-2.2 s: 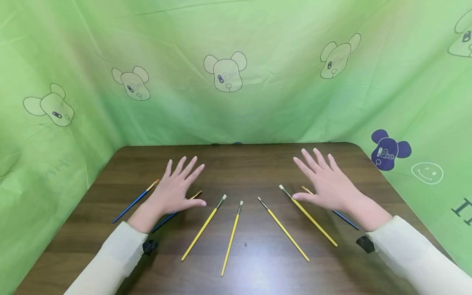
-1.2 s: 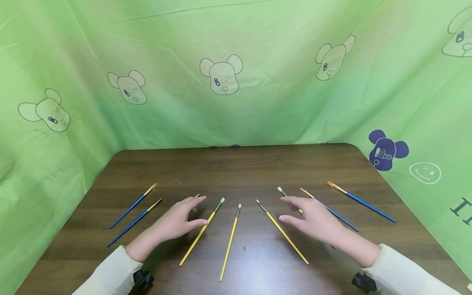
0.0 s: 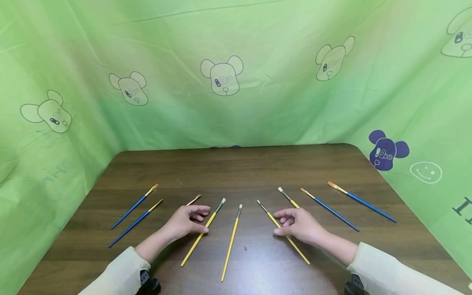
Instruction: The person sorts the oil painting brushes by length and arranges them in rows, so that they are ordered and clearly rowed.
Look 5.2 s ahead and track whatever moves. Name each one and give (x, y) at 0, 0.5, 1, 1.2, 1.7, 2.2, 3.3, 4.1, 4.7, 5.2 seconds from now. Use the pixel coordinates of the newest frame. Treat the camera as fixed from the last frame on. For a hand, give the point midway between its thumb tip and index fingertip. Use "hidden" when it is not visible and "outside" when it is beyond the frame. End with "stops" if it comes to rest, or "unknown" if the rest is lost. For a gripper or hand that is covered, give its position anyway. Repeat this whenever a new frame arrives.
yellow paintbrush: (204, 232) (203, 231) (203, 230) (204, 230) (203, 230) (203, 229) (212, 213) (220, 189) (227, 180) (232, 174)
thin yellow paintbrush: (283, 232) (283, 232) (284, 231) (284, 231) (284, 230) (285, 230) (275, 205) (264, 189) (259, 178) (256, 173)
left hand: (222, 220) (224, 220) (224, 220) (224, 220) (223, 221) (222, 219) (229, 204) (235, 181) (242, 175) (246, 170)
right hand: (286, 225) (285, 227) (287, 226) (288, 226) (289, 225) (289, 225) (282, 198) (274, 183) (270, 174) (266, 168)

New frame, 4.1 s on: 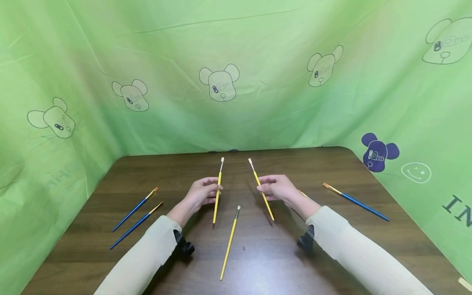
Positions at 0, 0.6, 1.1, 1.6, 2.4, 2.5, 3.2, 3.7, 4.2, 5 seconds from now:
yellow paintbrush: (218, 190) (225, 182) (231, 177) (231, 175) (234, 174) stops
thin yellow paintbrush: (261, 189) (257, 180) (253, 175) (251, 173) (249, 175) stops
left hand: (233, 183) (239, 177) (244, 172) (245, 171) stops
right hand: (270, 184) (266, 175) (263, 171) stops

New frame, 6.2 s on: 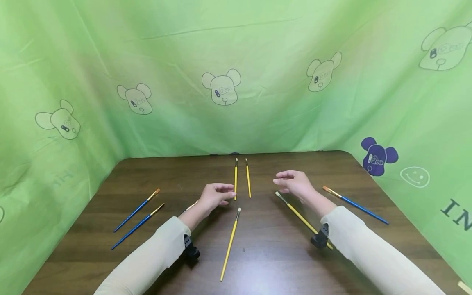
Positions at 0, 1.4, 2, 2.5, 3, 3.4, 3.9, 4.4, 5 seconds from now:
yellow paintbrush: (231, 244) (231, 244) (231, 244) (231, 244) (230, 243) (228, 242) (228, 242) (229, 239) (223, 228)
wide-tipped yellow paintbrush: (304, 220) (304, 220) (304, 220) (304, 220) (304, 220) (304, 219) (305, 218) (306, 218) (298, 211)
left hand: (247, 190) (245, 224) (246, 231) (249, 234) (248, 233) (247, 234) (246, 233) (244, 229) (240, 221)
right hand: (287, 178) (310, 203) (309, 209) (307, 213) (307, 215) (308, 214) (309, 214) (309, 213) (304, 204)

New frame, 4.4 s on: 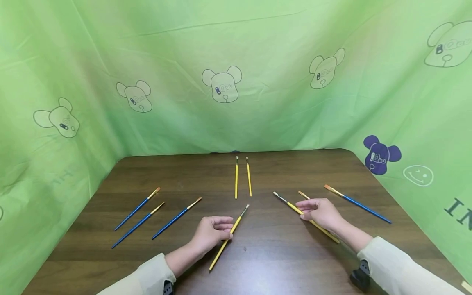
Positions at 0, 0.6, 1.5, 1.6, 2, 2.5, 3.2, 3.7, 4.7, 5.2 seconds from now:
yellow paintbrush: (229, 238) (224, 227) (220, 192) (221, 189) (223, 182) (225, 176) stops
wide-tipped yellow paintbrush: (307, 217) (299, 210) (278, 188) (275, 186) (269, 180) (263, 176) stops
left hand: (245, 229) (240, 220) (234, 187) (234, 184) (237, 177) stops
right hand: (311, 212) (305, 203) (287, 181) (284, 179) (279, 174) (274, 171) stops

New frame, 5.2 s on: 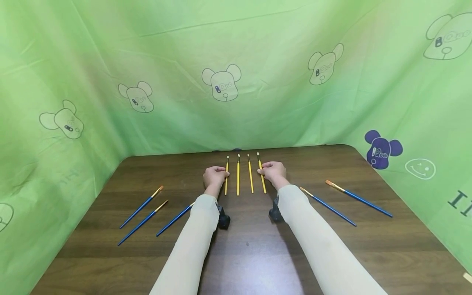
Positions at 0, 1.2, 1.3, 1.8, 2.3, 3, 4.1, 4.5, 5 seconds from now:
left hand: (240, 172) (239, 168) (239, 167) (233, 170) (221, 180) (199, 197) (193, 210) (195, 212) (196, 213)
right hand: (272, 168) (273, 168) (275, 168) (284, 169) (296, 173) (321, 183) (335, 201) stops

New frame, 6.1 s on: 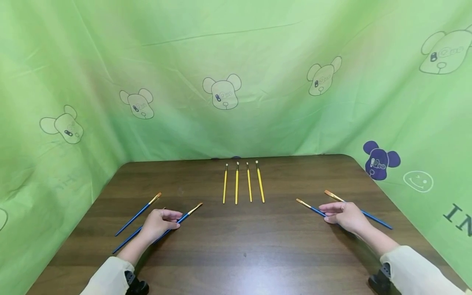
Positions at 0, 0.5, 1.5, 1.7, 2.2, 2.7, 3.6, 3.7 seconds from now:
flat blue paintbrush: (176, 223) (176, 222) (190, 223) (194, 224) (208, 228) (219, 230) (232, 235) (233, 236)
thin blue paintbrush: (327, 217) (327, 216) (310, 218) (302, 218) (288, 224) (275, 229) (258, 233) (258, 234)
left hand: (194, 221) (192, 218) (205, 218) (209, 218) (223, 222) (233, 225) (247, 231) (248, 231)
right hand: (334, 214) (334, 213) (317, 213) (311, 214) (296, 219) (281, 223) (268, 228) (267, 229)

